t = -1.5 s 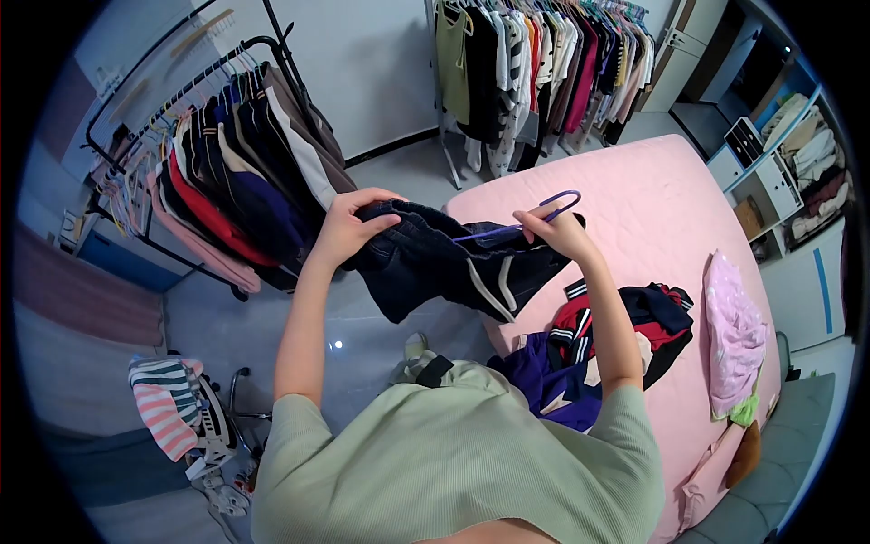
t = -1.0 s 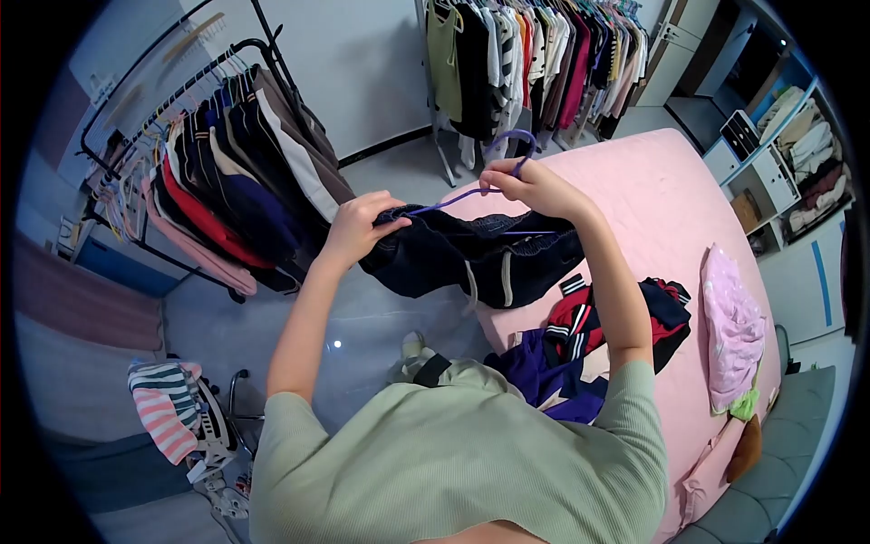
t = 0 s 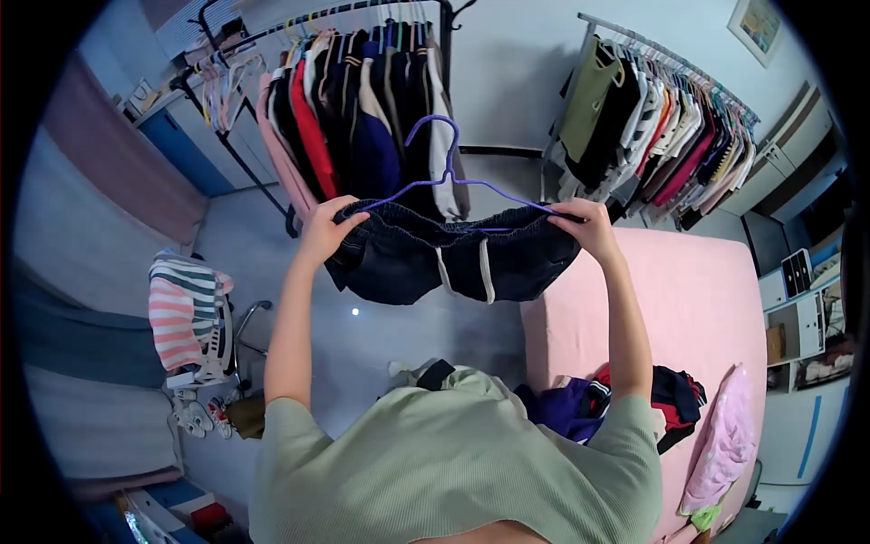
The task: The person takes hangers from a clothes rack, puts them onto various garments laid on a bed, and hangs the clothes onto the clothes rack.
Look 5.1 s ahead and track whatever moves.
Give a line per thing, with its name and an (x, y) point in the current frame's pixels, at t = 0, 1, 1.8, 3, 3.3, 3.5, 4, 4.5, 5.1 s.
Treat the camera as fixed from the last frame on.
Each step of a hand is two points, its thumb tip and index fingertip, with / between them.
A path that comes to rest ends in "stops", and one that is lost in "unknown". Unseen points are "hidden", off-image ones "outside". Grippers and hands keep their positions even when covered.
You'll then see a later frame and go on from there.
dark blue drawstring jeans: (455, 258) (272, 255) (234, 195) (245, 94) (262, 83) (263, 85) (259, 95) stops
purple hanger: (447, 185) (250, 201) (224, 145) (257, 62) (272, 65) (274, 63) (271, 72) stops
left hand: (367, 216)/(359, 205) (214, 244)/(219, 235) (220, 166)/(213, 149) (235, 91)/(228, 70) (256, 97)/(251, 76) (259, 92)/(257, 73) (219, 101)/(218, 94) (218, 112)/(214, 108) (208, 112)/(209, 112)
right hand: (554, 219)/(553, 209) (233, 208)/(233, 208) (215, 154)/(214, 156) (234, 79)/(235, 77) (251, 85)/(254, 78) (250, 88)/(260, 75) (213, 95)/(217, 79) (208, 103)/(215, 93) (205, 100)/(208, 93)

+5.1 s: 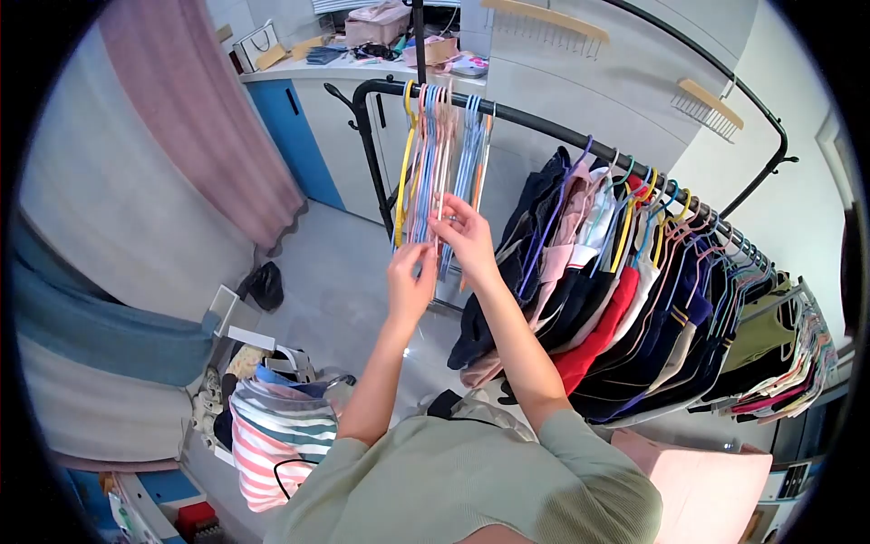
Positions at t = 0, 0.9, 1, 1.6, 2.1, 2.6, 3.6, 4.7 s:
pale pink hanger: (443, 177) (538, 322) (553, 338) (666, 495) outside outside outside outside
left hand: (431, 252)/(430, 246) (491, 273)/(494, 267) (508, 292)/(508, 286) (650, 468)/(652, 464) outside outside outside outside
right hand: (433, 222)/(437, 197) (550, 406)/(542, 373) (572, 415)/(569, 385) (659, 523)/(668, 512) outside outside outside outside

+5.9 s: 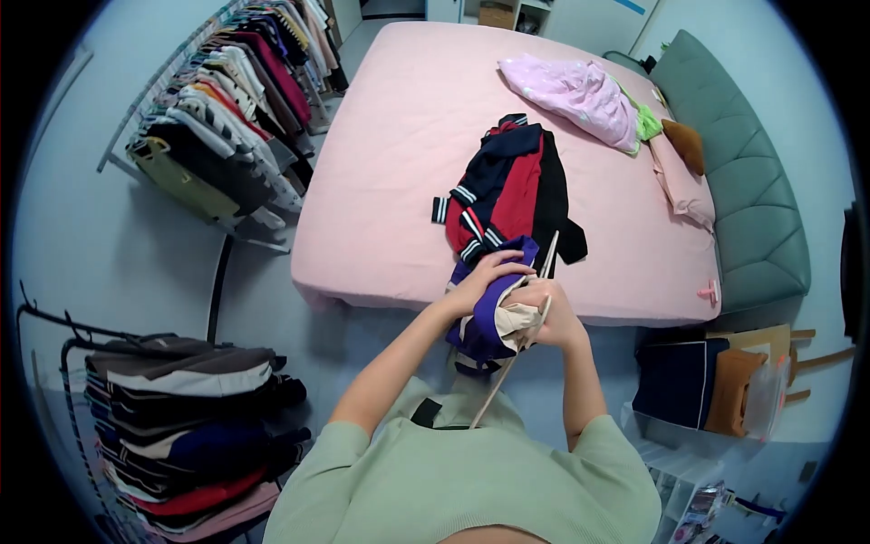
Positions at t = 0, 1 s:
pale pink hanger: (533, 329) (481, 329)
purple and cream hooded jacket: (492, 313) (393, 301)
left hand: (515, 306)/(531, 273) (294, 330)/(292, 336)
right hand: (517, 326)/(504, 309) (471, 283)/(466, 265)

